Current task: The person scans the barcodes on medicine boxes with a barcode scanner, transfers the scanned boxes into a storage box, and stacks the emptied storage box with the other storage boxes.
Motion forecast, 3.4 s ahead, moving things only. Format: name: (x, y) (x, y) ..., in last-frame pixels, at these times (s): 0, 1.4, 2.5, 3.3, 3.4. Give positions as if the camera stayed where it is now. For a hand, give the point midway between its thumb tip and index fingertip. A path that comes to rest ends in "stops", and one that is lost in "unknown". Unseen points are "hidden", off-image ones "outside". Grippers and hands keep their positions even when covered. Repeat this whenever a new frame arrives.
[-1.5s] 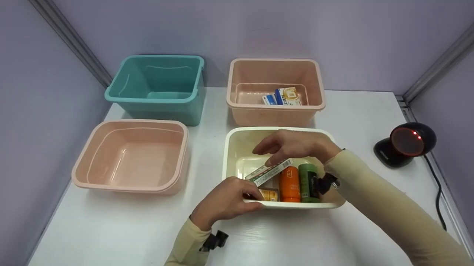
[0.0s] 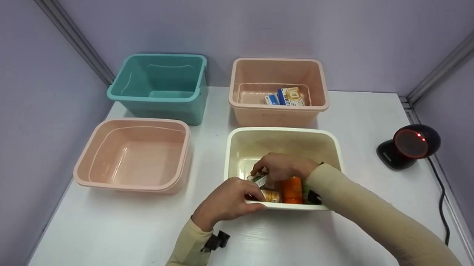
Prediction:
white medicine box with green and red stripes: (262, 177) (271, 148) (283, 139) (298, 126) hidden
right hand: (259, 180) (270, 148) (292, 131) (311, 117) unknown

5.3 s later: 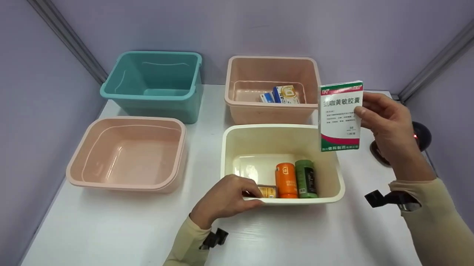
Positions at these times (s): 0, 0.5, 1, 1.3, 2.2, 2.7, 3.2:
white medicine box with green and red stripes: (341, 117) (346, 120) (362, 123) (371, 124) (372, 137) (372, 139) hidden
right hand: (355, 103) (359, 109) (377, 113) (385, 114) (380, 123) (379, 124) unknown

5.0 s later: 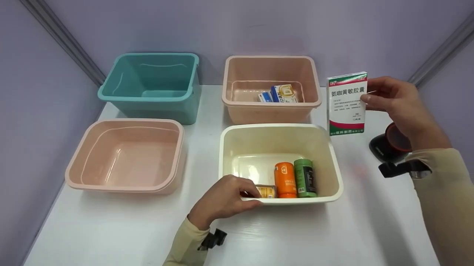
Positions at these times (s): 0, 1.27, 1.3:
white medicine box with green and red stripes: (347, 104) (329, 91) (329, 91)
right hand: (359, 91) (344, 83) unknown

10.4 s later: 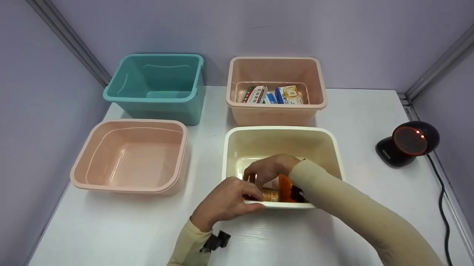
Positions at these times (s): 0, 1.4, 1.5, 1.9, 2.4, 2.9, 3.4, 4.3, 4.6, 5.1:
supplement bottle with orange cap and white-yellow label: (267, 194) (268, 194) (268, 193) (266, 187) (268, 174) (275, 163) (282, 157) (291, 144) (296, 138) (308, 135)
right hand: (252, 187) (253, 188) (252, 188) (251, 183) (259, 168) (267, 156) (274, 146) (286, 127) (292, 122) (303, 115)

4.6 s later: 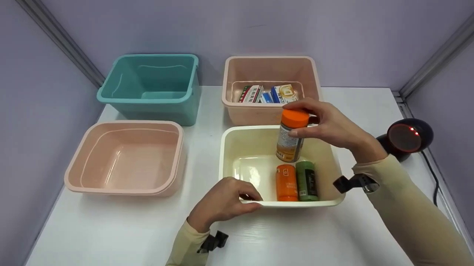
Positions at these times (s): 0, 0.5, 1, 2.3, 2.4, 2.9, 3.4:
supplement bottle with orange cap and white-yellow label: (292, 137) (303, 133) (310, 129) (350, 121) (354, 121) (372, 121) (384, 129)
right hand: (287, 121) (299, 114) (309, 111) (357, 111) (361, 111) (381, 114) (390, 120)

